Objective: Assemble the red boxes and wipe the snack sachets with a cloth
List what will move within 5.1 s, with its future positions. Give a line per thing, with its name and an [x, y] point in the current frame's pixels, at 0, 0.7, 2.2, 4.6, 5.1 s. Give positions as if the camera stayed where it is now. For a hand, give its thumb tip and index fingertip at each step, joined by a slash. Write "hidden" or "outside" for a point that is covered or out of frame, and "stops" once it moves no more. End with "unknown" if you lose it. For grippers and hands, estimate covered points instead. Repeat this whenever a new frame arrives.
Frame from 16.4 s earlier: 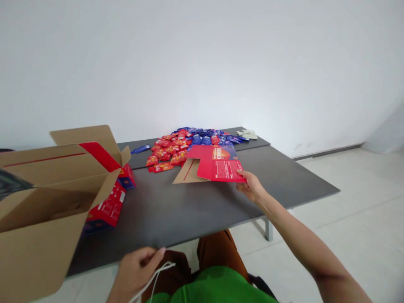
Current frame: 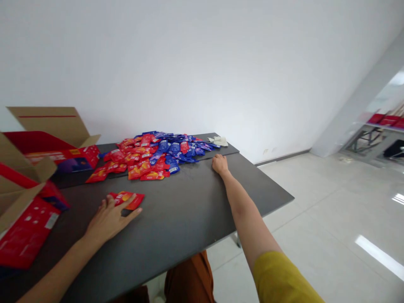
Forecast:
white cloth: [219, 141] [219, 141] [224, 141] [158, 220] [158, 223]
red snack sachet: [127, 200] [139, 213] [132, 216] stops
left hand: [138, 210]/[132, 198] [135, 221]/[144, 206] [137, 230]/[130, 208] [114, 211]/[123, 210] [96, 241]/[106, 243]
right hand: [214, 161]/[212, 162] [225, 146]/[223, 138] [223, 144]/[227, 144] [182, 196]/[184, 217] [201, 201]/[209, 217]

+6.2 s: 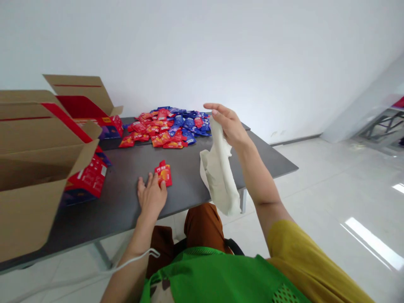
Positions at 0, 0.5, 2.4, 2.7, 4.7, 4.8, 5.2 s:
white cloth: [220, 168] [168, 185] [170, 180] [172, 180] [171, 179] [174, 175] [188, 170]
red snack sachet: [163, 174] hidden hidden hidden hidden hidden [114, 171]
left hand: [162, 180]/[158, 173] [160, 195]/[162, 183] unknown
right hand: [210, 110]/[204, 108] [159, 163]/[157, 156] [166, 188]/[157, 177] [163, 183]/[155, 175] [151, 177]/[148, 163] [161, 169]/[157, 162] [174, 169]/[170, 162]

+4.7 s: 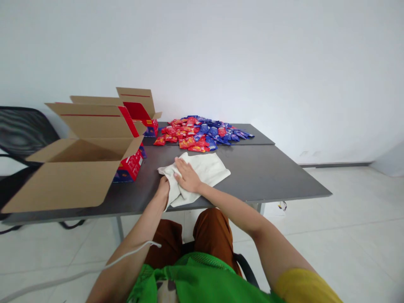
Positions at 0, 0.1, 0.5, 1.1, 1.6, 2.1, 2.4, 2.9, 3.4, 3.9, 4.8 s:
white cloth: [194, 176] [197, 173] [209, 172] [228, 171] [235, 170] [235, 170] [235, 170] [235, 170] [223, 172] [209, 174] [198, 169]
red snack sachet: hidden hidden hidden hidden hidden hidden hidden [182, 162] [180, 174] [186, 177] [189, 185]
right hand: [176, 173]/[176, 161] [185, 168]/[182, 162] [195, 170]/[192, 164] [215, 168]/[211, 162] [220, 166]/[217, 161] [220, 166]/[217, 161] [220, 167]/[217, 162] [221, 169]/[220, 163] unknown

